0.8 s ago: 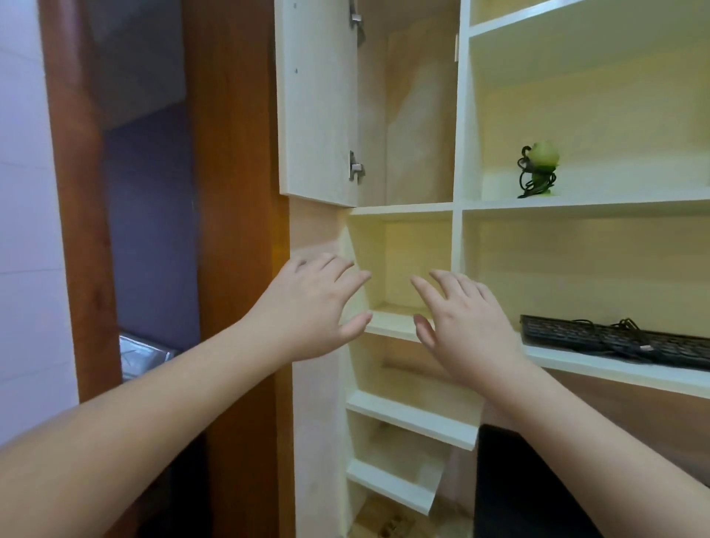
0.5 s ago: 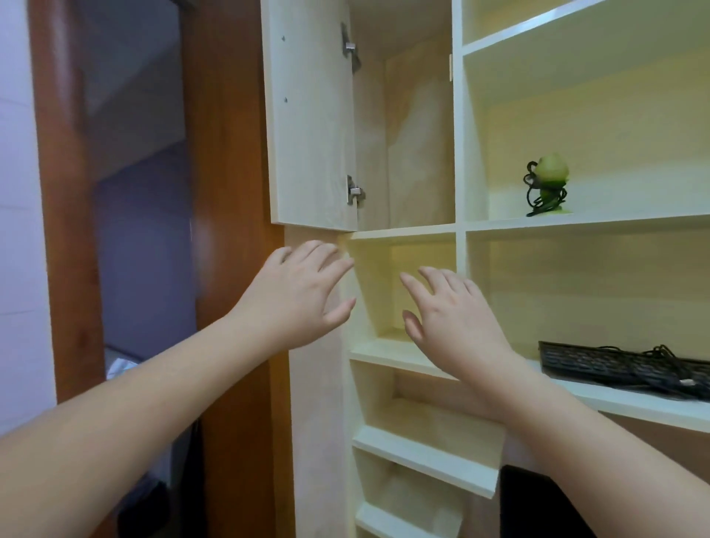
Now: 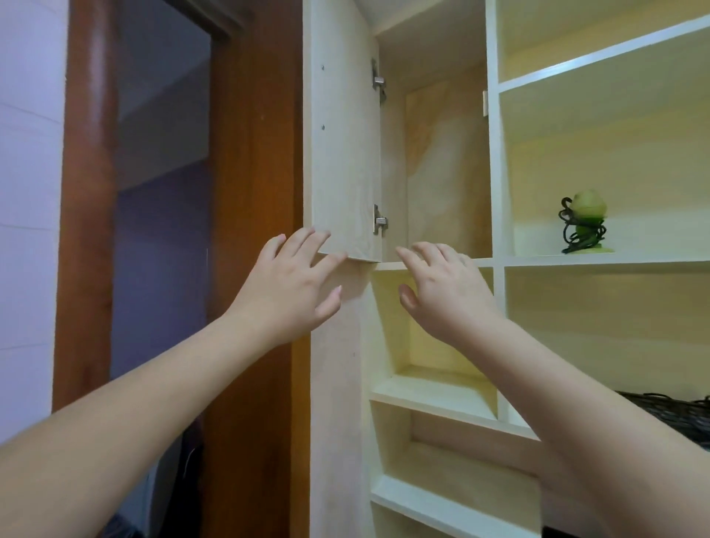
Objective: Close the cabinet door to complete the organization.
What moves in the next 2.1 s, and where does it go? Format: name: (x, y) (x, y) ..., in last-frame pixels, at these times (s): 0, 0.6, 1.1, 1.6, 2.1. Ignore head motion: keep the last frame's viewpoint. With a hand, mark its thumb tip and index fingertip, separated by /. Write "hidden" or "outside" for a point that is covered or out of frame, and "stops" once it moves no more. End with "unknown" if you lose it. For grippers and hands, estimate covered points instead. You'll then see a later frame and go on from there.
cream cabinet door with handle: (343, 116) (328, 112) (352, 114) (390, 134) (413, 140)
left hand: (337, 286)/(335, 258) (317, 270)/(311, 221) (348, 258)/(346, 209) (420, 257)/(419, 214) (450, 267)/(453, 226)
right hand: (401, 281)/(400, 246) (315, 205)/(302, 172) (360, 202)/(351, 181) (430, 209)/(423, 187) (479, 220)/(454, 187)

